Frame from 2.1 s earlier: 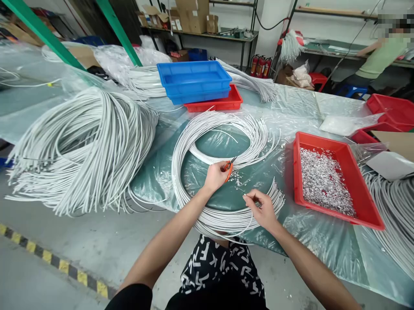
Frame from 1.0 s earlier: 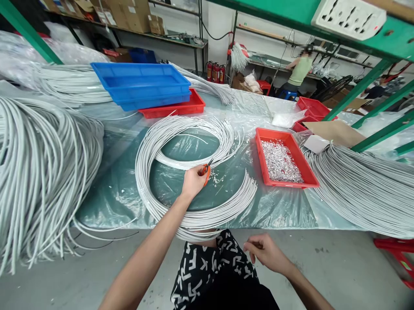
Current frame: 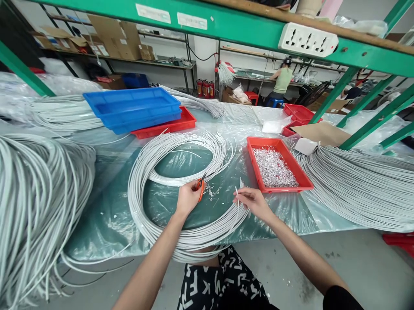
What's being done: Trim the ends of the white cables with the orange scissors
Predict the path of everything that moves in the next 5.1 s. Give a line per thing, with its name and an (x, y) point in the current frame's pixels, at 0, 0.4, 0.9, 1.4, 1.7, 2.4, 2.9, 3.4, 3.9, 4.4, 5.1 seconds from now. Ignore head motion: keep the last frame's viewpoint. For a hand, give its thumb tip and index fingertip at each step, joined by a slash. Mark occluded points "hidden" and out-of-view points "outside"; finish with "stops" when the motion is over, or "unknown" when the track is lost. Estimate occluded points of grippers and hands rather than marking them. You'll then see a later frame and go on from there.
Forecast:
orange scissors: (202, 187) (203, 187) (211, 198) (210, 198) (211, 198) (211, 198) (210, 198) (210, 198) (211, 198) (210, 198) (206, 196)
white cable: (237, 209) (227, 202) (231, 200) (233, 199) (233, 199) (233, 198) (233, 198) (233, 201) (233, 199) (232, 202) (231, 208)
left hand: (206, 184)/(203, 190) (209, 187)/(206, 187) (218, 195)/(211, 201) (217, 195)/(212, 201) (217, 196)/(213, 202) (218, 196)/(213, 203) (218, 195)/(214, 203) (218, 195)/(214, 202) (217, 197)/(214, 202) (218, 197)/(213, 201) (216, 195)/(213, 194)
right hand: (236, 195)/(234, 194) (219, 180)/(216, 186) (223, 181)/(220, 189) (223, 182)/(221, 190) (223, 182)/(222, 191) (222, 183)/(221, 189) (223, 183)/(223, 189) (224, 183)/(222, 190) (223, 184)/(225, 190) (224, 186)/(224, 191) (219, 192)/(218, 197)

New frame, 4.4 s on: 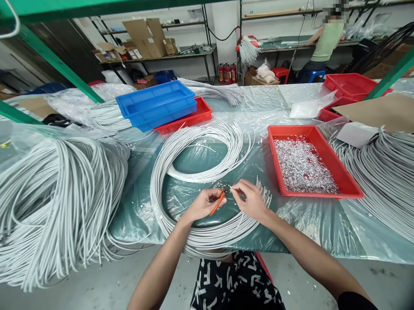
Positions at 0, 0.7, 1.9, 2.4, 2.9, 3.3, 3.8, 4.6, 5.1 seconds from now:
orange scissors: (219, 201) (215, 198) (213, 201) (214, 201) (213, 200) (211, 200) (213, 199) (211, 198) (211, 188)
white cable: (242, 210) (241, 216) (242, 220) (243, 219) (241, 220) (241, 219) (242, 219) (242, 220) (241, 216)
left hand: (227, 201)/(222, 204) (225, 199)/(222, 197) (226, 201)/(221, 203) (225, 200)/(223, 198) (224, 199)/(220, 199) (225, 202)/(220, 203) (226, 200)/(222, 200) (224, 196)/(220, 200) (217, 188)/(215, 193)
right hand: (233, 190)/(233, 196) (228, 196)/(227, 201) (225, 196)/(227, 207) (225, 195)/(230, 206) (226, 196)/(224, 201) (225, 199)/(222, 205) (226, 199)/(228, 203) (225, 198)/(227, 203) (230, 192)/(227, 197)

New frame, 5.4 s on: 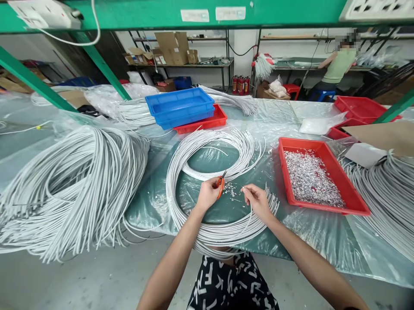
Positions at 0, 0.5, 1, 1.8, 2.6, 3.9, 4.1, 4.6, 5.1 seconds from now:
orange scissors: (221, 183) (225, 186) (226, 189) (227, 192) (230, 201) stops
white cable: (251, 213) (259, 288) hidden hidden hidden hidden hidden hidden hidden
left hand: (226, 183)/(223, 189) (227, 185)/(224, 190) (227, 188)/(222, 193) (232, 189)/(227, 195) (239, 201)/(231, 205) (237, 204)/(230, 208) (237, 204)/(230, 209) (238, 202)/(231, 210) (239, 203)/(232, 207)
right hand: (244, 188)/(242, 192) (286, 266)/(278, 278) (269, 246)/(277, 260) (244, 184)/(244, 192) (245, 187)/(243, 198) (244, 192)/(246, 198) (245, 193)/(246, 199) (246, 192)/(242, 197) (246, 188)/(249, 200)

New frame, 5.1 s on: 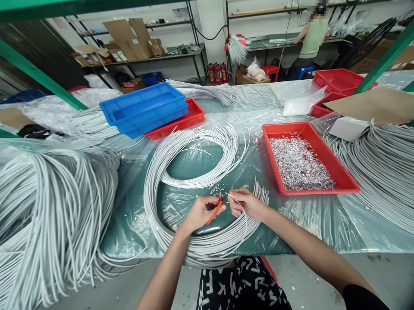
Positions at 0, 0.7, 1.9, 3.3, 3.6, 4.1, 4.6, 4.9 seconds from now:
orange scissors: (215, 210) (206, 206) (206, 204) (208, 202) (208, 202) (207, 203) (206, 201) (204, 196)
white cable: (246, 220) (245, 221) (244, 226) (238, 225) (237, 225) (241, 225) stops
left hand: (226, 208)/(219, 213) (221, 200)/(216, 205) (222, 206)/(218, 207) (219, 202)/(218, 209) (220, 202)/(217, 211) (223, 200)/(219, 203) (220, 199)/(217, 202) (215, 191)/(214, 196)
right hand: (229, 193)/(236, 204) (224, 198)/(225, 205) (221, 205)/(224, 208) (223, 204)/(221, 209) (223, 205)/(221, 209) (225, 199)/(225, 206) (226, 199)/(226, 206) (228, 196)/(229, 203)

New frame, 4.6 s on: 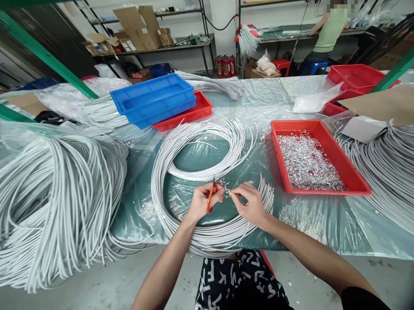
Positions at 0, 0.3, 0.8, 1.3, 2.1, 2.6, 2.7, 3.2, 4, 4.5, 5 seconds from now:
orange scissors: (212, 194) (210, 188) (209, 186) (212, 187) (213, 188) (213, 188) (212, 189) (217, 201) (220, 204) stops
white cable: (247, 220) (248, 220) (249, 220) (275, 280) hidden hidden hidden hidden hidden hidden hidden
white cable: hidden hidden hidden hidden hidden (261, 225) (256, 228) (242, 214) (248, 214) stops
left hand: (226, 192)/(223, 196) (221, 184)/(220, 189) (218, 181)/(217, 185) (219, 186)/(217, 187) (218, 186)/(218, 188) (218, 186)/(217, 189) (219, 186)/(217, 190) (229, 198)/(221, 202) (231, 202)/(219, 208) stops
right hand: (232, 193)/(231, 199) (234, 190)/(234, 197) (233, 190)/(232, 196) (314, 274)/(306, 279) (275, 210)/(280, 217) (259, 213)/(256, 217) (253, 212)/(246, 217) (230, 186)/(232, 194) (236, 188)/(233, 198) stops

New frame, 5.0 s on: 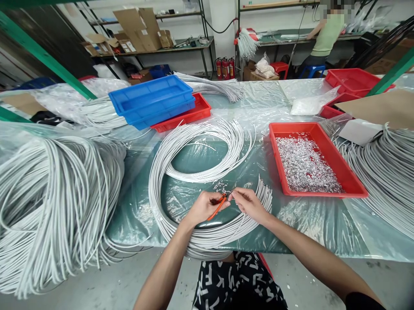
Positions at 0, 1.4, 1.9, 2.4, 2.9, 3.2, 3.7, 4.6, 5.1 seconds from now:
white cable: (245, 217) (248, 218) (245, 221) stops
left hand: (230, 205)/(218, 210) (231, 205)/(219, 211) (228, 202)/(225, 197) (228, 202)/(225, 202) stops
right hand: (232, 191)/(230, 201) (234, 190)/(240, 203) (229, 196)/(229, 207) (227, 199)/(228, 209) (226, 201)/(230, 208) (227, 201)/(232, 208) (228, 200)/(234, 209) (228, 199)/(226, 208) (228, 199)/(228, 207)

